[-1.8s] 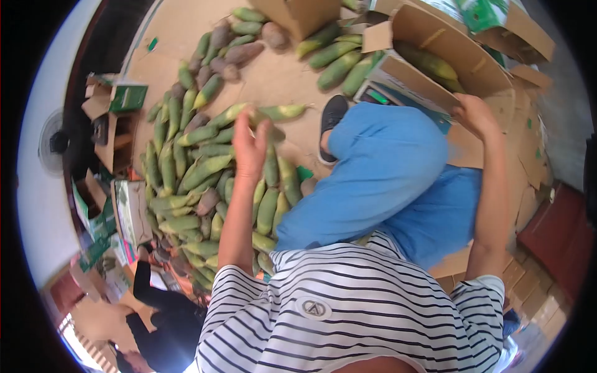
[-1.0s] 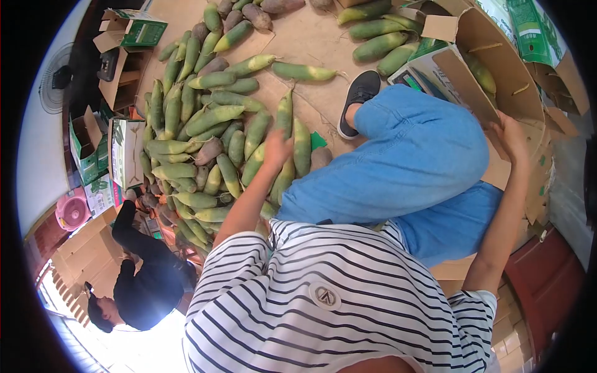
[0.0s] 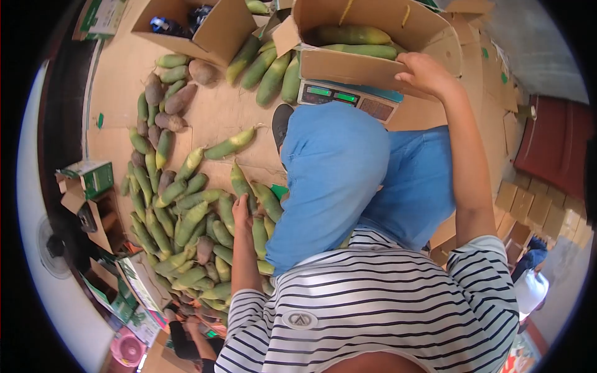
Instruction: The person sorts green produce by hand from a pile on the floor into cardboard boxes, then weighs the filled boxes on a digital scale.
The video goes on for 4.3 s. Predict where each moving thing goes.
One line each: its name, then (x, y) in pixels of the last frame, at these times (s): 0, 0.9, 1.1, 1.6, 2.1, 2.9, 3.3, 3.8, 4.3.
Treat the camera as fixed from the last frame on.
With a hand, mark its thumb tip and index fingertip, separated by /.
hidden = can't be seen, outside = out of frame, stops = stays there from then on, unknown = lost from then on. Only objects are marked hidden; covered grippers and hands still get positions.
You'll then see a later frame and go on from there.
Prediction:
green radish: (242, 185) (372, 50) (372, 50) (372, 50) (372, 50) (372, 50) hidden hidden hidden
green radish: (229, 145) (229, 145) (229, 145) (229, 145) (240, 154) (398, 33) (490, 83) (404, 58) (394, 44)
left hand: (246, 194)/(249, 193) (274, 136)/(265, 124) (266, 204)/(258, 197) (230, 153)/(227, 141) (247, 162)/(238, 154) (375, 32)/(364, 1) (487, 54)/(496, 24) (380, 65)/(378, 40) (373, 80)/(373, 58)
right hand: (400, 75)/(403, 64) (406, 76)/(413, 71) (405, 74)/(409, 64) (401, 69)/(401, 55) (406, 62)/(406, 49) (409, 78)/(414, 72) (415, 71)/(416, 61) (421, 74)/(425, 66) (447, 31)/(448, 25)

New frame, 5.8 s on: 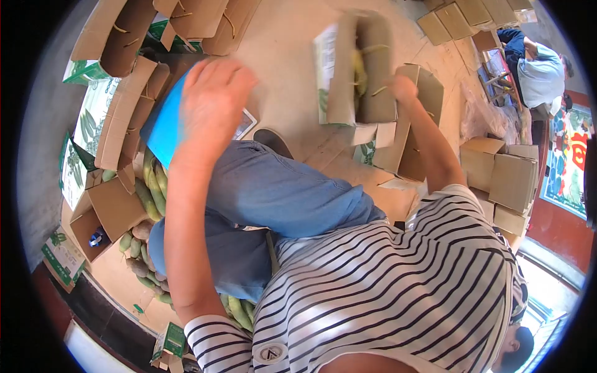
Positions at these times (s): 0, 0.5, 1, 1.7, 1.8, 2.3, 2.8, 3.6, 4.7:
cardboard produce box with yellow handles: (409, 131) (404, 135) (404, 133) (409, 133) (412, 134) (412, 124) (414, 131) (309, 208) (309, 208)
cardboard produce box with yellow handles: (107, 37) (107, 37) (107, 37) (107, 37) (107, 37) (107, 37) (107, 37) (100, 45) (126, 136)
left hand: (249, 84)/(248, 76) (201, 125)/(196, 116) (191, 139)/(184, 131) (191, 138)/(186, 130) (190, 138)/(185, 130) (187, 137)/(182, 130) (187, 149)/(177, 146) (174, 164)/(172, 158) (196, 166)/(194, 160)
right hand: (384, 82)/(391, 83) (413, 77)/(421, 82) (419, 84)/(414, 91) (424, 92)/(428, 99) (428, 92)/(434, 100) (419, 60)/(426, 66) (406, 82)/(417, 85) (97, 38)/(108, 37) (171, 123)/(163, 117)

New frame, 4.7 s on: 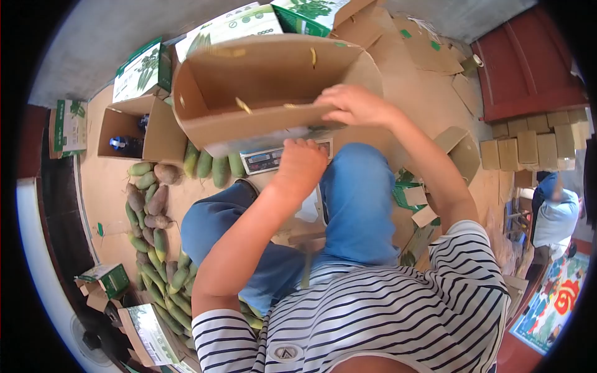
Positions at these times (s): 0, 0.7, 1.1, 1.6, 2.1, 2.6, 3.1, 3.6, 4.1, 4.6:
cardboard produce box with yellow handles: (275, 91) (264, 79) (261, 78) (270, 103) (268, 109) (280, 104) (268, 111) (265, 105) stops
green radish: hidden hidden hidden hidden hidden hidden hidden (245, 296) (245, 296) (255, 290)
left hand: (312, 161)/(313, 155) (306, 165)/(308, 159) (304, 163)/(305, 159) (308, 164)/(309, 158) (318, 164)/(320, 147) (318, 173)/(326, 159) (327, 185)/(325, 169) (330, 142)/(327, 127) (279, 167)/(266, 149) (253, 277)/(240, 282)
right hand: (326, 117)/(319, 107) (304, 93)/(298, 88) (301, 96)/(296, 89) (309, 122)/(299, 107) (283, 130)/(284, 118) (265, 136)/(261, 131) (284, 122)/(277, 104) (299, 109)/(290, 97) (285, 120)/(278, 107) (282, 124)/(275, 110)

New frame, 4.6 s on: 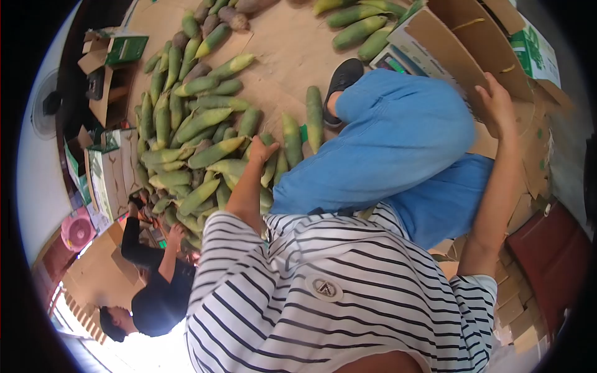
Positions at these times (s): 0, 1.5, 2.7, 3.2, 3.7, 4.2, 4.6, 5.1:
green radish: (269, 159) (448, 31) stops
green radish: (314, 117) (313, 113) (503, 99) stops
green radish: (215, 153) (215, 153) (215, 153) (215, 153) (219, 152) outside (463, 47) (463, 47)
green radish: (229, 168) (229, 168) (229, 168) (229, 168) (229, 168) (244, 159) (252, 153) (261, 148)
left hand: (278, 145)/(259, 138) (325, 122)/(317, 126) (277, 124)/(275, 112) (236, 154)/(238, 140) (237, 154)/(236, 140) (409, 24)/outside (363, 87)/(352, 70) (260, 154)/(254, 142)
right hand: (481, 86)/(484, 73) (483, 88)/(484, 77) (484, 96)/(485, 82) (479, 91)/(481, 81) (479, 92)/(480, 81) (480, 93)/(481, 83) (477, 91)/(479, 79) (468, 89)/(470, 77)

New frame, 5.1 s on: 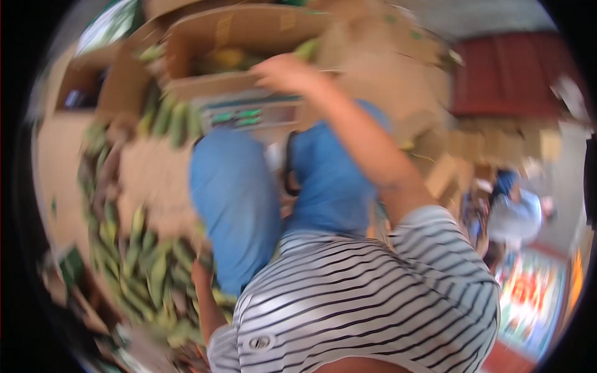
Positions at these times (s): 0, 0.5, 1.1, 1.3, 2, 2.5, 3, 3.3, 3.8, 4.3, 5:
green radish: (204, 259) (158, 217) (231, 65) (231, 65) hidden hidden hidden hidden hidden hidden hidden
green radish: (223, 298) (223, 298) (223, 298) (223, 298) (223, 287) (140, 186) (235, 63) stops
green radish: (214, 235) (214, 235) (214, 235) (214, 235) (214, 235) (214, 235) (214, 235) (214, 235) (219, 231) (144, 201) (244, 46)
left hand: (209, 263)/(198, 259) (170, 214)/(153, 211) (189, 193)/(172, 188) (209, 264)/(196, 265) (227, 279)/(226, 289) (154, 189)/(135, 188) (193, 139)/(185, 137) (218, 239)/(209, 242) (221, 232)/(210, 236) (145, 208)/(134, 209) (201, 223)/(192, 224)

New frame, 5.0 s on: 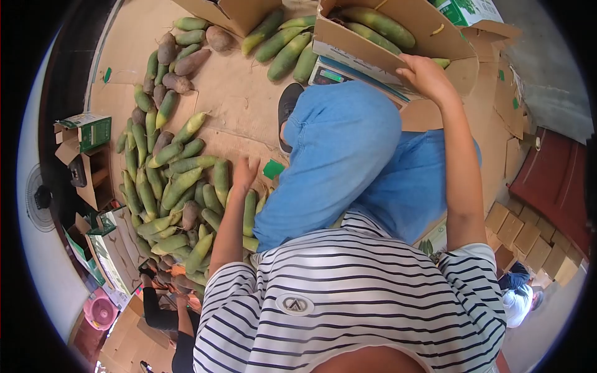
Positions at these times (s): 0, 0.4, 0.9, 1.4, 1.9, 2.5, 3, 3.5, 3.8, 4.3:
cardboard produce box with yellow handles: (432, 242) (432, 242) (432, 242) (432, 242) (432, 242) (432, 242) (432, 242) (432, 242) (467, 252) (489, 237)
green radish: (231, 205) (231, 205) (234, 201) (239, 159) outside (426, 59) (416, 64) (425, 74) stops
left hand: (258, 160)/(247, 156) (254, 199)/(248, 190) (253, 199)/(246, 194) (243, 164)/(227, 151) outside (450, 45)/(448, 22) (416, 57)/(416, 39) (423, 65)/(428, 46) (414, 66)/(419, 49) (401, 71)/(407, 56)
right hand: (400, 70)/(400, 61) (399, 70)/(400, 59) (402, 73)/(403, 63) (402, 74)/(402, 67) (402, 74)/(401, 67) (400, 75)/(398, 62) (464, 74)/(465, 68) (476, 244)/(488, 249) (437, 264)/(442, 272) (456, 240)/(457, 240)

